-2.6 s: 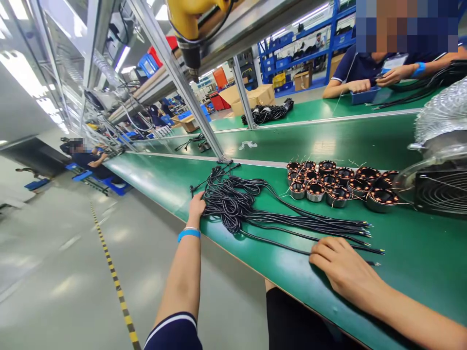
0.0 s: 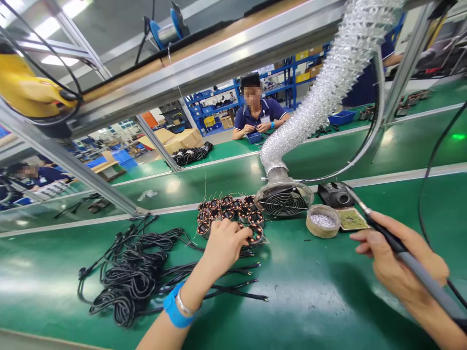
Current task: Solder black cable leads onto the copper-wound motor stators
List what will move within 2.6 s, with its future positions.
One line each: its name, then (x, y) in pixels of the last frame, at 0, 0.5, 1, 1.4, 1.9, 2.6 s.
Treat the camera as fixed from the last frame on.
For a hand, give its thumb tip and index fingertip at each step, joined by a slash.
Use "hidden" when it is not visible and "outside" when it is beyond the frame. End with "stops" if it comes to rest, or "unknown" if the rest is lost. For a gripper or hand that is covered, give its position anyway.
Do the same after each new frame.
soldering iron: (394, 243) (313, 275) (307, 284) (292, 291) (288, 277) (302, 274)
copper-wound motor stator: (244, 243) (296, 262) (300, 283) (293, 291) (295, 283) (302, 282)
copper-wound motor stator: (255, 234) (276, 247) (282, 241) stops
left hand: (245, 236)/(249, 237) (268, 251)/(281, 241) (279, 263)/(279, 274) (277, 283)/(276, 291) (273, 272)/(274, 283) (278, 270)/(276, 279)
right hand: (367, 230)/(371, 212) (295, 280)/(296, 258) (320, 296)/(309, 268) (298, 308)/(298, 278) (298, 295)/(295, 267) (299, 292)/(297, 262)

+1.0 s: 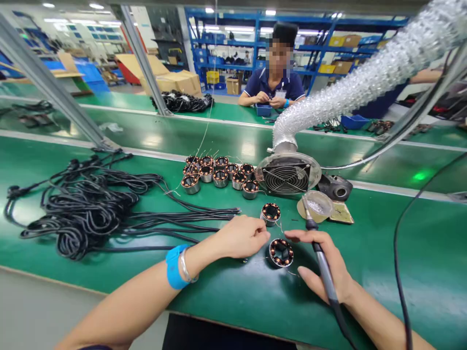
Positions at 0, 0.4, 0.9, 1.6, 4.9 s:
soldering iron: (320, 255) (291, 258) (291, 244) (305, 245) hidden
copper-wound motor stator: (281, 254) (273, 259) (278, 253) (284, 253) hidden
solder wire strand: (207, 126) (207, 126) (207, 126) (207, 126) (210, 139)
left hand: (266, 232)/(262, 242) (260, 249)/(257, 256) (258, 239)/(257, 248) (264, 238)/(258, 246) (206, 265)/(206, 264)
right hand: (299, 268)/(299, 242) (272, 274)/(281, 249) (276, 263)/(283, 238) (278, 261)/(286, 235) unknown

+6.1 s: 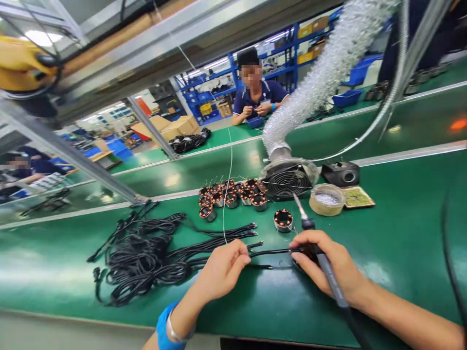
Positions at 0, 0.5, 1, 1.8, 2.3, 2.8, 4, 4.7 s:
soldering iron: (321, 258) (315, 245) (305, 244) (312, 246) (321, 247) (351, 253) (333, 264) (338, 265)
copper-wound motor stator: (305, 255) (299, 246) (292, 246) (299, 253) stops
single black power cable: (193, 264) (209, 263) (214, 261) (215, 258) stops
solder wire strand: (231, 165) (241, 165) (225, 162) (227, 163) (234, 159) (227, 167) (232, 172) (232, 172)
left hand: (250, 255)/(247, 263) (281, 233)/(284, 251) (279, 232)/(281, 245) (286, 244)/(281, 255) (287, 238)/(282, 249) (282, 238)/(277, 248) (282, 239)/(282, 249) (282, 239)/(282, 249)
right hand: (298, 252)/(295, 242) (291, 246)/(286, 237) (285, 238)/(283, 234) (289, 236)/(282, 237) (292, 239)/(292, 238) (327, 246)/(313, 228) (317, 256)/(305, 249) (322, 258)/(309, 249)

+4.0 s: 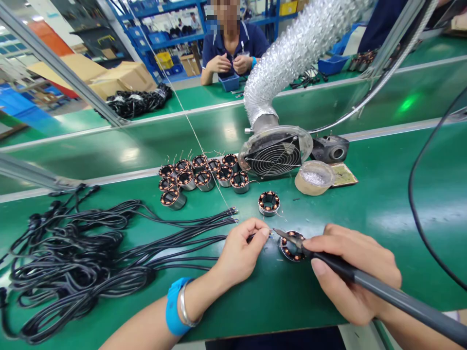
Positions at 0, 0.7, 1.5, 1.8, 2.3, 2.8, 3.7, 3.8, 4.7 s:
soldering iron: (343, 269) (350, 270) (354, 274) (345, 280) (347, 279) (348, 277) (337, 246) (323, 244) (309, 244)
left hand: (268, 229)/(268, 238) (269, 229)/(267, 239) (270, 228)/(265, 241) (272, 227)/(266, 240) (271, 227)/(266, 240) (272, 227)/(266, 240) (272, 229)/(267, 243) (275, 232)/(269, 246) (272, 238)/(265, 248)
right hand: (319, 256)/(306, 250) (324, 258)/(311, 250) (325, 259)/(308, 249) (320, 264)/(303, 257) (323, 264)/(306, 256) (324, 263)/(307, 254) (303, 232)/(299, 225) (290, 234)/(286, 230) (291, 240)/(278, 231)

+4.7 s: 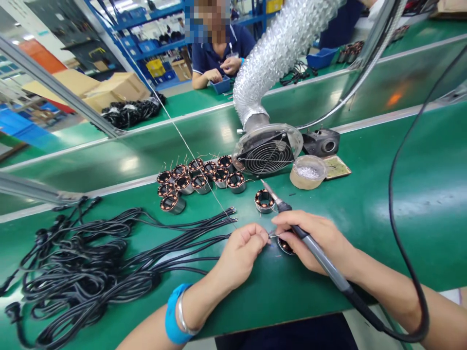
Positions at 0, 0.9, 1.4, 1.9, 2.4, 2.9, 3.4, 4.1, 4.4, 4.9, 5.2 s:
soldering iron: (303, 236) (370, 271) (363, 280) (363, 290) (369, 284) (369, 282) (311, 264) (310, 266) (315, 263) (315, 263) (346, 274)
single black power cable: (186, 269) (190, 271) (191, 271) (192, 271) (191, 271) (192, 270) (190, 272) (185, 272) (186, 273) (193, 284) (193, 285)
left hand: (269, 233)/(264, 244) (268, 234)/(267, 247) (270, 235)/(268, 249) (271, 235)/(267, 250) (270, 235)/(268, 249) (271, 234)/(266, 249) (275, 241)/(267, 258) (281, 243)/(272, 262) (281, 239)/(267, 255) (275, 236)/(267, 253) (276, 236)/(267, 253)
right hand: (286, 233)/(273, 226) (343, 266)/(330, 251) (341, 273)/(321, 261) (338, 280)/(318, 268) (343, 277)/(326, 260) (344, 274)/(329, 256) (286, 243)/(275, 245) (291, 253)/(280, 252) (290, 257)/(284, 245) (294, 244)/(281, 240) (319, 257)/(307, 241)

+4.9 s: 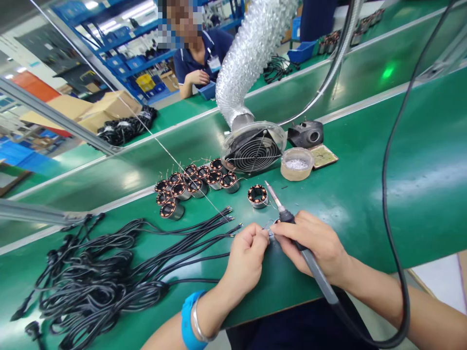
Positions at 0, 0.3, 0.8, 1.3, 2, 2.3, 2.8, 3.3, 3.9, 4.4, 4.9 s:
soldering iron: (303, 248) (328, 253) (348, 265) (351, 285) (354, 271) (339, 196) (297, 235) (286, 220) (302, 229) (293, 223) (291, 221)
copper-wound motor stator: (281, 231) (284, 232) (285, 232) (285, 232) (285, 232) (285, 232) (284, 232) (280, 229) (290, 237) (304, 280) (304, 280)
copper-wound motor stator: (258, 196) (258, 196) (258, 196) (258, 196) (258, 196) (258, 196) (258, 196) (258, 196) (258, 196) (276, 220) (278, 219)
single black power cable: (193, 281) (194, 281) (195, 281) (195, 281) (195, 281) (194, 281) (185, 281) (185, 280) (229, 290) (228, 304) (228, 304)
solder wire strand: (179, 163) (178, 161) (177, 159) (178, 160) (178, 160) (178, 159) (179, 157) (179, 149) (184, 151) (205, 149) (185, 164)
left hand: (267, 228)/(263, 245) (268, 229)/(263, 246) (269, 229)/(264, 245) (271, 230)/(264, 247) (271, 230)/(264, 248) (271, 230)/(265, 248) (260, 230)/(258, 241) (265, 226)/(267, 235) (241, 201)/(246, 200) (263, 217)/(260, 223) (268, 211)/(263, 220)
right hand: (284, 233)/(270, 231) (306, 241)/(290, 228) (328, 259)/(311, 251) (332, 273)/(309, 263) (336, 260)/(316, 246) (320, 188)/(314, 173) (281, 230)/(267, 229) (274, 226)/(262, 216) (285, 236)/(274, 219) (286, 229)/(267, 209) (277, 227)/(269, 208)

